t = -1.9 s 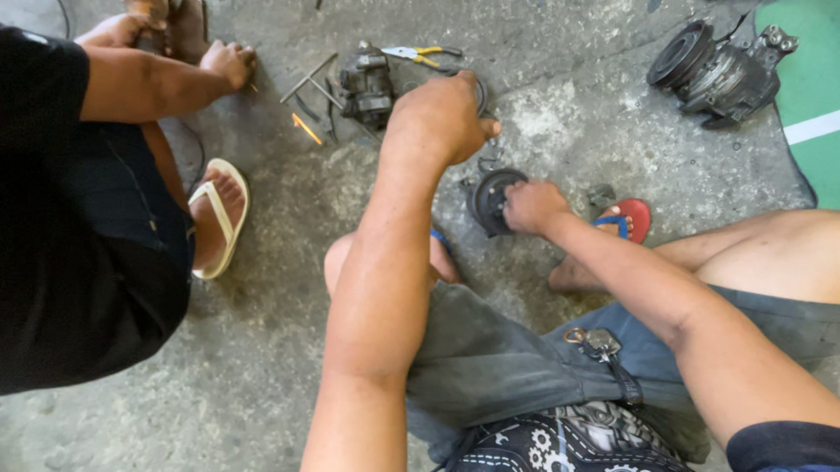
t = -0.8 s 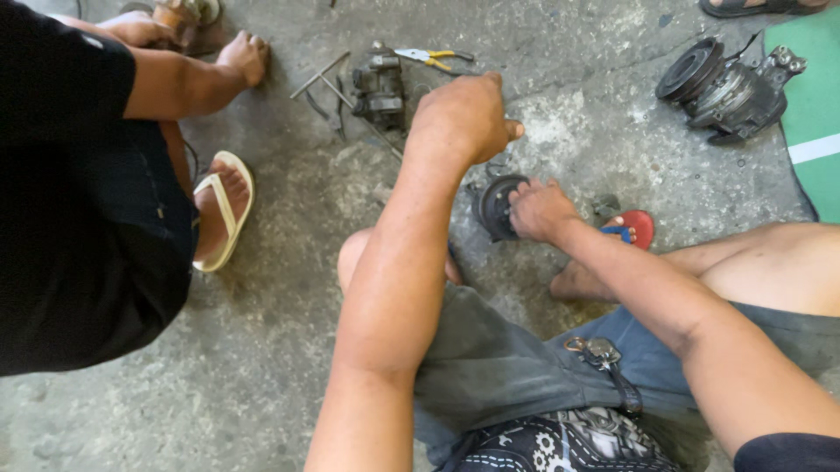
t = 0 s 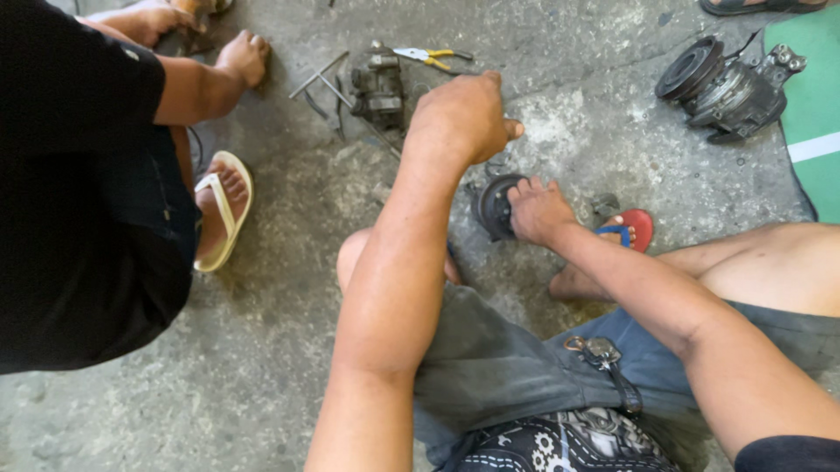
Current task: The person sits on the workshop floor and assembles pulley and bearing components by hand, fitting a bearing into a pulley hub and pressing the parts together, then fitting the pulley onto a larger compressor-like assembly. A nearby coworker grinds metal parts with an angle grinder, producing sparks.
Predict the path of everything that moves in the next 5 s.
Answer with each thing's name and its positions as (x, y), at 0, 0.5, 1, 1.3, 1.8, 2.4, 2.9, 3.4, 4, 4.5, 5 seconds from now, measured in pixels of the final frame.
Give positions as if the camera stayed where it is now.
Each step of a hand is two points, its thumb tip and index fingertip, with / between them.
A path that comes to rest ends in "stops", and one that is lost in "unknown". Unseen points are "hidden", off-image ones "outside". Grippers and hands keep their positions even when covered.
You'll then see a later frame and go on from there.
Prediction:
black pulley assembly with bolted face: (501, 205) (501, 205) (505, 205) (502, 205) (498, 201) (639, 159) (677, 162) (693, 161) (708, 150) stops
left hand: (517, 130)/(487, 90) (519, 129)/(488, 91) (526, 133)/(496, 96) (522, 133)/(494, 98) (521, 116)/(493, 84) (550, 122)/(522, 89) (555, 128)/(525, 92) (534, 150)/(506, 112) (468, 114)/(437, 71) (448, 168)/(424, 137) (487, 161)/(466, 130)
right hand: (517, 213)/(520, 203) (517, 213)/(520, 203) (511, 204)/(523, 195) (479, 224)/(510, 167) (489, 233)/(504, 165) (619, 188)/(667, 113) (654, 195)/(696, 120) (636, 168)/(663, 117) (578, 212)/(569, 175) (559, 176)/(565, 142) (592, 176)/(595, 142)

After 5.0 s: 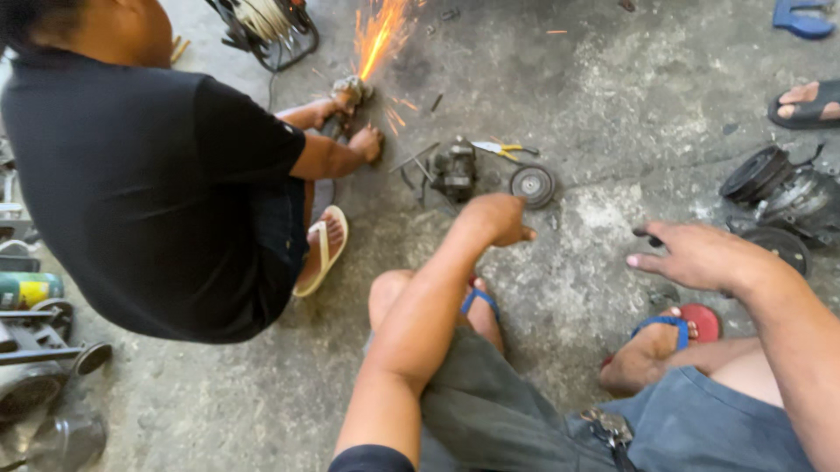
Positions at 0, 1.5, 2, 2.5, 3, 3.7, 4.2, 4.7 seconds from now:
grey metal pump body with shaft: (455, 170) (455, 170) (455, 170) (455, 170) (455, 195) (545, 280) (559, 273) (545, 258)
left hand: (533, 239)/(518, 212) (563, 253)/(553, 225) (526, 189)/(507, 170) (494, 166)/(455, 122) (466, 180)/(441, 169) (552, 251)/(514, 249) (554, 246)/(528, 253) (538, 199)/(503, 201)
right hand: (630, 262)/(639, 233) (647, 274)/(654, 246) (642, 278)/(649, 246) (622, 316)/(631, 282) (606, 316)/(608, 273) (636, 288)/(651, 263) (578, 306)/(599, 271) (569, 248)/(585, 255)

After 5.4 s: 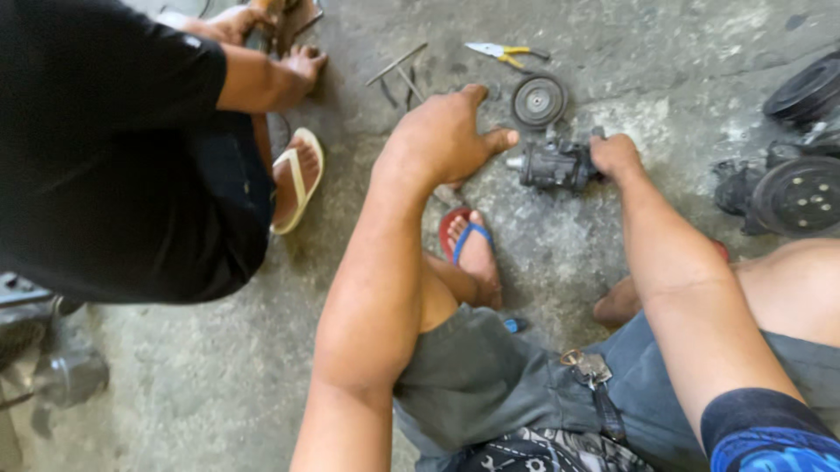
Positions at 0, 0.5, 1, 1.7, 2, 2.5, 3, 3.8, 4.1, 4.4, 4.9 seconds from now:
grey metal pump body with shaft: (556, 164) (562, 159) (560, 165) (559, 182) (560, 201) (559, 214) (560, 218) (556, 210) stops
left hand: (516, 142)/(479, 92) (549, 144)/(514, 87) (544, 135)/(507, 82) (542, 135)/(507, 83) (565, 146)/(531, 98) (598, 161)/(568, 102) (580, 161)/(543, 103) (525, 136)/(492, 87) (513, 138)/(480, 92) (509, 135)/(477, 91) (508, 131)/(473, 88)
right hand: (583, 129)/(600, 149) (588, 124)/(597, 150) (584, 128)/(593, 151) (573, 154)/(585, 168) (568, 189)/(582, 187) (573, 193)/(592, 190) (571, 191)/(594, 191) (571, 189)/(596, 195) (572, 187)/(598, 191) stops

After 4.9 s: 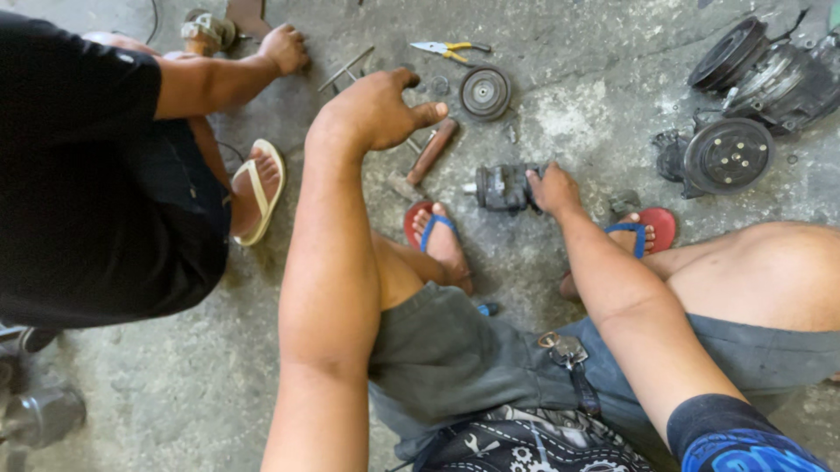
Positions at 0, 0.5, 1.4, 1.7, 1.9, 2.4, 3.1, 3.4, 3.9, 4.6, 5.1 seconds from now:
grey metal pump body with shaft: (507, 186) (507, 185) (507, 185) (507, 185) (507, 185) (507, 184) (506, 183) (476, 165) (398, 85) stops
left hand: (442, 114)/(409, 78) (436, 108)/(402, 75) (434, 109)/(402, 76) (432, 109)/(399, 76) (430, 108)/(398, 76) (487, 140)/(461, 101) (524, 138)/(498, 105) (570, 172)/(562, 150) (527, 147)/(515, 103) (517, 119)/(508, 69) (532, 96)/(520, 57)
right hand: (522, 166)/(548, 165) (523, 165)/(549, 164) (523, 164)/(548, 164) (523, 163)/(548, 162) (522, 164)/(548, 164) (522, 162)/(547, 162) (514, 165)/(539, 164) (491, 156)/(513, 147) (403, 70)/(414, 82) (391, 47)/(416, 24) (406, 59)/(433, 49)

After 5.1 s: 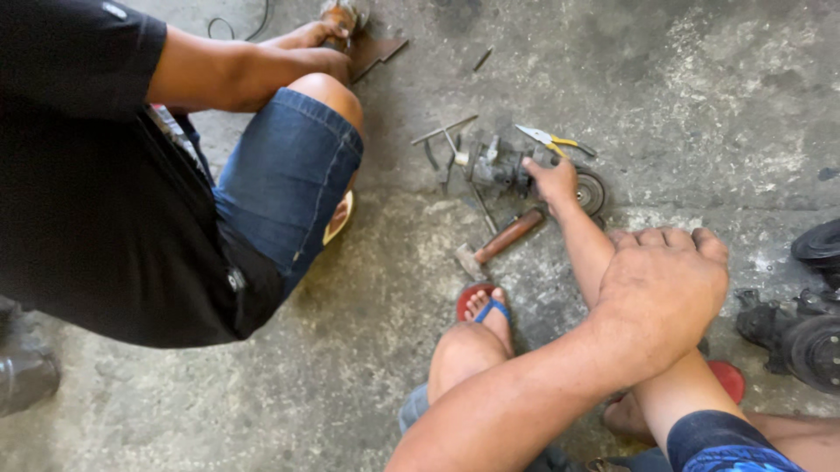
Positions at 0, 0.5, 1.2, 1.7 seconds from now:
left hand: (692, 284)/(689, 238) (690, 265)/(683, 235) (644, 290)/(622, 251) (611, 287)/(589, 249)
right hand: (518, 153)/(543, 148) (524, 193)/(562, 179) (726, 318)/(754, 282) (776, 331)/(804, 287)

